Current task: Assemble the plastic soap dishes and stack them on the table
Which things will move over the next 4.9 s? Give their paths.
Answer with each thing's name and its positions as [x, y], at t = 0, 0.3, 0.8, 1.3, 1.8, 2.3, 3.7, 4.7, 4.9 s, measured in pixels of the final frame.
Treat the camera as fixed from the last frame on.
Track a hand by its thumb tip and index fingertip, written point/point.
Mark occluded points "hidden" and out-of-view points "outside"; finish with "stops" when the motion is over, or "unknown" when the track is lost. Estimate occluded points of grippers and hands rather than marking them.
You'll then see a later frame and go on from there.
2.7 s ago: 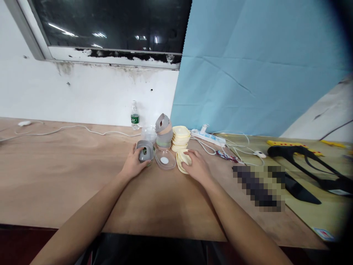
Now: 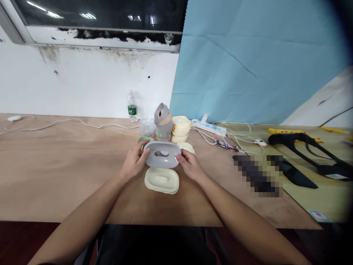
grey slotted soap tray: [162, 155] [163, 165] [162, 178] stops
clear lid with round sticker: [165, 151] [165, 151] [165, 151] [165, 151] [165, 151] [165, 151] [163, 168] [162, 172] [162, 172]
left hand: [149, 149]/[150, 142] [151, 156]/[150, 160] [153, 168]/[148, 170] [152, 159]/[150, 157] [150, 157]/[149, 153] [157, 162]/[155, 161] [158, 164]/[155, 160] [157, 169]/[154, 164] [156, 170]/[158, 158]
right hand: [176, 154]/[178, 161] [174, 161]/[183, 175] [171, 177]/[183, 185] [170, 170]/[182, 178] [171, 163]/[179, 165] [171, 163]/[165, 157] [174, 159]/[170, 159] [171, 162]/[168, 163] [171, 163]/[168, 163]

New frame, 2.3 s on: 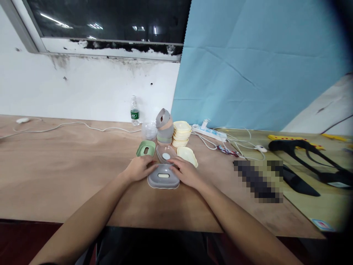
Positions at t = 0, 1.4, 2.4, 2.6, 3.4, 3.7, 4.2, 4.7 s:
grey slotted soap tray: [164, 176] [164, 176] [163, 179] [163, 179] [160, 184] [152, 188] [135, 181] [115, 156]
clear lid with round sticker: [166, 155] [164, 171] [163, 175] [163, 175] [159, 179] [153, 182] [135, 176] [115, 151]
left hand: [158, 166]/[156, 165] [159, 168]/[156, 163] [158, 173]/[155, 168] [157, 173]/[159, 162] [165, 189]/[172, 175] [161, 188]/[163, 176] [140, 181]/[148, 169] [119, 144]/[115, 143]

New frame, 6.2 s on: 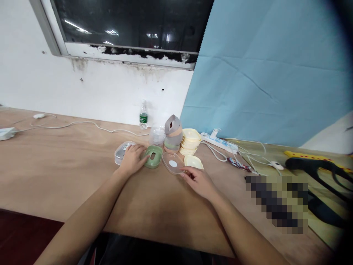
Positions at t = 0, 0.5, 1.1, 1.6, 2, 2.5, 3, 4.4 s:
grey slotted soap tray: [124, 153] [128, 146] [125, 146] stops
clear lid with round sticker: [124, 149] [128, 143] [125, 142] stops
cream soap dish base: [194, 163] [194, 163] [192, 166] [193, 165] [194, 165] [194, 165] [194, 160] [168, 192]
clear lid with round sticker: [173, 163] [173, 163] [173, 163] [173, 163] [173, 163] [173, 163] [173, 163] [186, 162]
left hand: [149, 155]/[148, 149] [139, 152]/[135, 146] [143, 151]/[140, 143] [156, 166]/[156, 157] [156, 168]/[156, 159] [155, 168]/[156, 160] [153, 166]/[154, 159] [150, 165]/[152, 159]
right hand: [182, 173]/[179, 169] [186, 170]/[183, 167] [190, 167]/[189, 164] [192, 174]/[191, 166] [191, 175]/[189, 167] [192, 177]/[188, 168] [198, 163]/[197, 163] [196, 171]/[195, 168]

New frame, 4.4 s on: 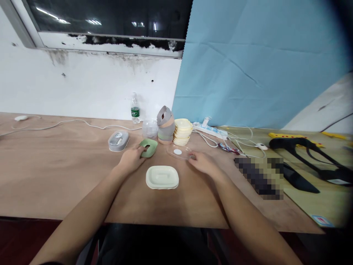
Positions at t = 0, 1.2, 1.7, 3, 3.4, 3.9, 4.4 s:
green slotted soap tray: [148, 148] [163, 170] [159, 164] [165, 166] [165, 165] [165, 166] [161, 160]
clear lid with round sticker: [179, 152] [181, 152] [181, 151] [165, 159] [165, 161] [165, 161] [162, 157]
left hand: [145, 157]/[146, 151] [158, 170]/[159, 163] [151, 157]/[150, 157] [155, 155]/[153, 144] [155, 157]/[156, 153] [158, 163]/[158, 152] [153, 171]/[156, 148]
right hand: [190, 159]/[188, 156] [172, 164]/[179, 173] [178, 156]/[181, 160] [178, 153]/[177, 150] [173, 158]/[172, 152] [172, 161]/[172, 150] [173, 159]/[173, 147]

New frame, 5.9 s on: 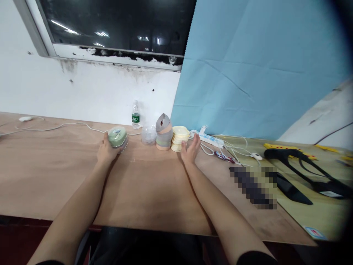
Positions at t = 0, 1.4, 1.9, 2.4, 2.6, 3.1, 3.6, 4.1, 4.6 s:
cream soap dish base: [181, 131] [183, 131] [186, 128] [186, 128] [188, 127] [154, 146] [150, 159] [150, 168] [154, 168]
left hand: [123, 148]/[107, 134] [121, 145]/[102, 134] [121, 145]/[101, 134] [121, 145]/[102, 134] [121, 145]/[102, 134] [121, 141]/[112, 131] [145, 154]/[146, 150] [147, 163]/[149, 160] [150, 179]/[153, 157]
right hand: [184, 142]/[196, 133] [183, 141]/[184, 137] [184, 141]/[186, 139] [183, 141]/[184, 139] [185, 141]/[186, 140] [164, 158]/[164, 155] [160, 154]/[157, 152] [167, 141]/[166, 140] [161, 131]/[161, 126]

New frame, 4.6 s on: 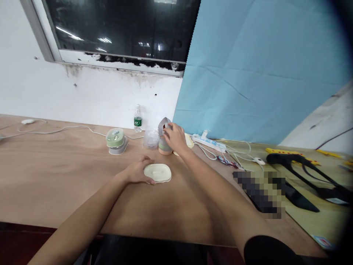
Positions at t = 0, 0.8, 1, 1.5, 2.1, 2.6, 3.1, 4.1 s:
grey slotted soap tray: [164, 126] [162, 163] [163, 162] [161, 167] [158, 171] stops
left hand: [153, 184]/[155, 161] [149, 163]/[150, 151] [151, 164]/[149, 157] [151, 160]/[149, 151] [150, 162]/[149, 158] [151, 164]/[151, 163] [152, 165]/[152, 165] [153, 166]/[154, 166]
right hand: [164, 134]/[163, 130] [179, 170]/[175, 163] [174, 171]/[175, 161] [172, 164]/[176, 169] [168, 167]/[176, 175] stops

